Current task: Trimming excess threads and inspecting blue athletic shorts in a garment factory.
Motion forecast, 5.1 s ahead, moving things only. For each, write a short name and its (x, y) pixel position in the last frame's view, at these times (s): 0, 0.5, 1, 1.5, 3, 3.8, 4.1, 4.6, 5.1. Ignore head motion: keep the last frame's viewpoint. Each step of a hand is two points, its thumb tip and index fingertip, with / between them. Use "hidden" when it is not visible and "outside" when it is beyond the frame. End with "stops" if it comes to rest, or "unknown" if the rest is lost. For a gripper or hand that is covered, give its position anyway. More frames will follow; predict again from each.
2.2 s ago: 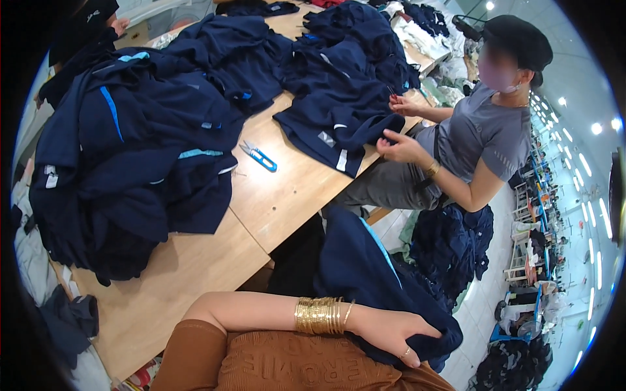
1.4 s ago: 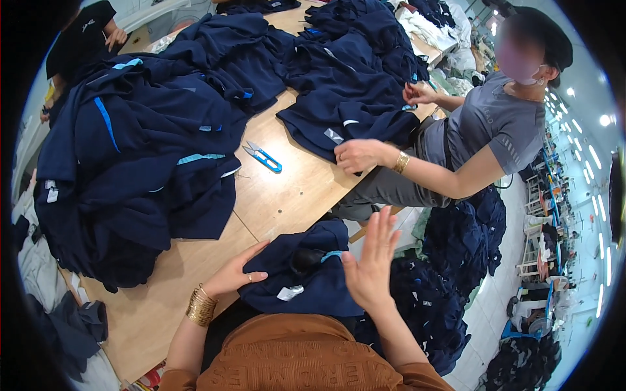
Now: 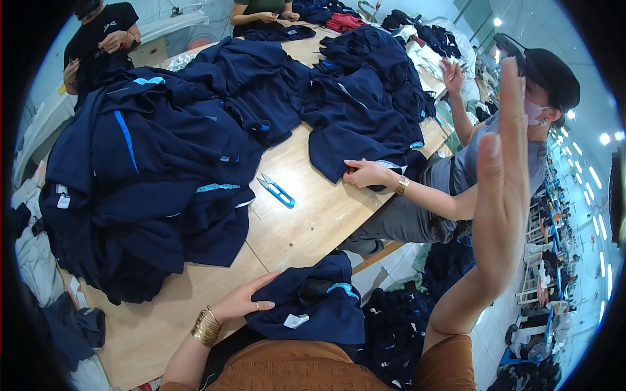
navy shorts with light blue stripes: (311, 305) (314, 301) (338, 296) (404, 253) (383, 254) (323, 273) (259, 280) (155, 272) (219, 287)
left hand: (275, 306)/(279, 272) (274, 303)/(275, 291) (326, 342)/(345, 284) (400, 289)/(392, 195) (337, 166)/(363, 162) (120, 203)/(134, 196) (86, 261)/(91, 254) unknown

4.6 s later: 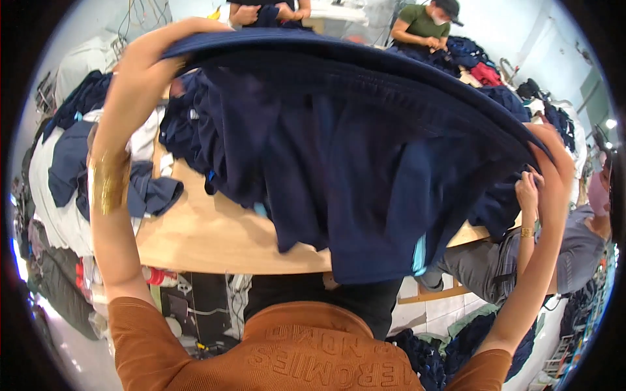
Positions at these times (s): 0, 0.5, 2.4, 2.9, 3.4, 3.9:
navy shorts with light blue stripes: (352, 156) (315, 232) (311, 221) (322, 218) (313, 219) (313, 218)
blue thread snips: (403, 185) (403, 185) (403, 185) (403, 185) (415, 205) (431, 211)
left hand: (187, 68)/(218, 45) (237, 255)/(235, 230) (307, 246)/(318, 242) (326, 253)/(330, 253) (330, 247)/(339, 253) (317, 237)/(329, 244)
right hand: (534, 164)/(525, 141) (377, 270)/(368, 246) (341, 246)/(342, 246) (407, 187)/(413, 178) (420, 203)/(427, 198) (438, 202)/(438, 195)

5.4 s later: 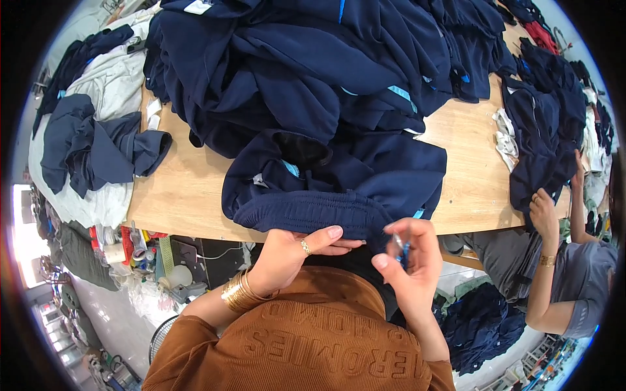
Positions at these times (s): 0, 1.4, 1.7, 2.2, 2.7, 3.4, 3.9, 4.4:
navy shorts with light blue stripes: (335, 186) (337, 189) (338, 189) (339, 192) (342, 193) (350, 191) stops
blue thread snips: (401, 252) (383, 254) (378, 254) (385, 254) (415, 254) (405, 270) (407, 272) (408, 262)
left hand: (340, 230)/(347, 216) (347, 242)/(355, 233) (348, 245)/(354, 236) (338, 241)/(342, 223) (349, 227)/(352, 222) (363, 231)/(368, 226) stops
right hand: (371, 251)/(387, 232) (367, 257)/(384, 250) (366, 258)/(383, 251) (370, 256)/(383, 251) (385, 252)/(404, 233) (380, 268)/(393, 262) (387, 268)/(401, 264) (384, 264)/(396, 259)

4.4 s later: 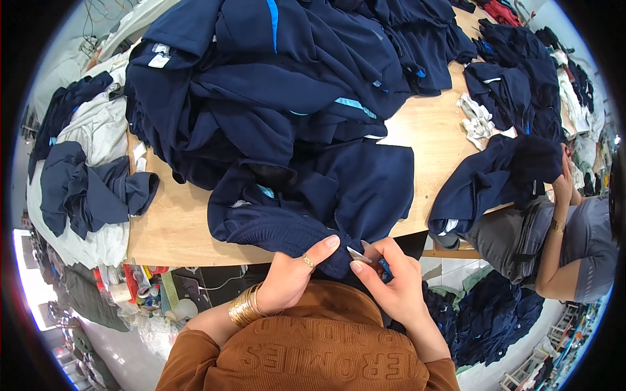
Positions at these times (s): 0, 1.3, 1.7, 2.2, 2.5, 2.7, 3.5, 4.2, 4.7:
navy shorts with light blue stripes: (313, 202) (317, 204) (319, 204) (311, 211) (301, 219) (301, 215) (367, 202) (384, 192) (379, 187)
blue thread snips: (372, 260) (378, 265) (371, 261) (383, 282) (349, 205) (322, 183) (484, 204) (455, 222) (432, 234)
left hand: (329, 237)/(331, 233) (341, 234)/(349, 245) (344, 236)/(353, 247) (308, 233)/(321, 229) (267, 247)/(275, 234) (274, 246)/(279, 229) (317, 176)/(317, 175) (385, 227)/(397, 214) (406, 215)/(411, 212)
right hand: (356, 266)/(368, 260) (363, 269)/(383, 264) (355, 266)/(382, 268) (358, 283)/(373, 273) (326, 208)/(333, 185) (306, 180)/(313, 169) (480, 195)/(483, 187) (450, 200)/(451, 195) (425, 225)/(428, 224)

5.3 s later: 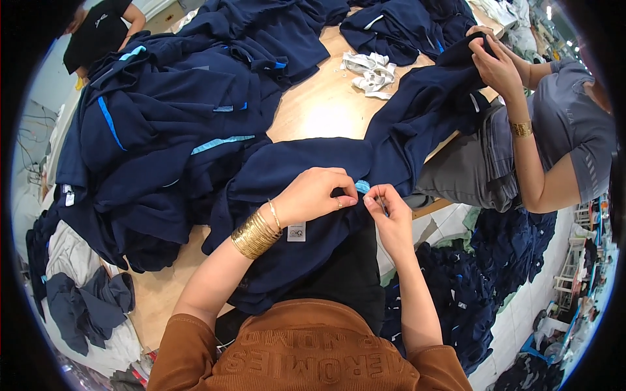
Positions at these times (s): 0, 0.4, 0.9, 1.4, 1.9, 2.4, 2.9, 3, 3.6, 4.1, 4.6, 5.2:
navy shorts with light blue stripes: (289, 210) (288, 210) (288, 212) (290, 198) (268, 230) (276, 229) (250, 241) (255, 226) (283, 187) (305, 191) (311, 186) (307, 193)
blue thread snips: (382, 205) (370, 212) (360, 205) (388, 196) (374, 209) (356, 223) (397, 206) (437, 135) (373, 239) (432, 228) (420, 181) (410, 272)
left hand: (351, 199)/(351, 193) (348, 186)/(345, 186) (347, 188)/(345, 186) (352, 208)/(343, 212) (251, 195)/(281, 190) (239, 238)/(246, 226) (162, 274)/(168, 235) (152, 244)/(153, 201) (197, 226)/(204, 217) (231, 284)/(226, 287) (313, 250)/(317, 243) (266, 198)/(269, 182)
right hand: (367, 199)/(371, 199) (357, 213)/(366, 208) (355, 210)/(362, 207) (371, 194)/(381, 187) (294, 212)/(299, 199) (334, 225)/(335, 211) (371, 198)/(374, 186) (412, 132)/(416, 117) (361, 236)/(357, 224) (417, 221)/(418, 218) (405, 165)/(408, 169) (397, 272)/(404, 267)

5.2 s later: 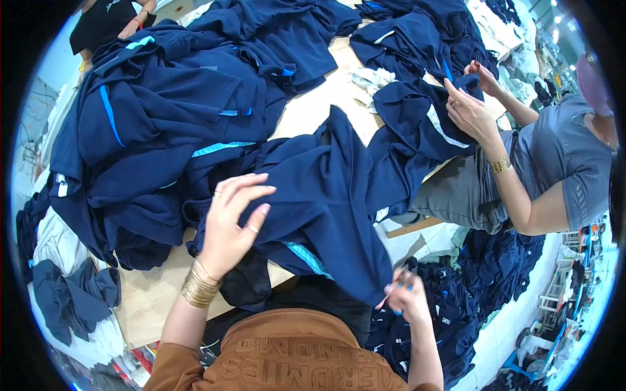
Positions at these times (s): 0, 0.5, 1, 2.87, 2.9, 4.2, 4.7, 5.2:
navy shorts with light blue stripes: (303, 205) (297, 228) (304, 232) (285, 242) (286, 243) (279, 243) (281, 245) (290, 241)
blue thread snips: (399, 288) (361, 208) (414, 235) hidden hidden (308, 235) (304, 229) (356, 269)
left hand: (264, 209)/(268, 193) (285, 187)/(284, 170) (235, 208)/(228, 203) (252, 234)/(250, 216) (260, 233)/(258, 216) (272, 239)/(267, 230) (272, 241)/(267, 232) (279, 239)/(274, 225)
right hand: (386, 287)/(393, 283) (349, 204)/(359, 189) (410, 222)/(406, 225) (369, 221)/(367, 207) (347, 225)/(342, 212) (290, 233)/(290, 227) (293, 230)/(294, 229) (349, 276)/(352, 271)

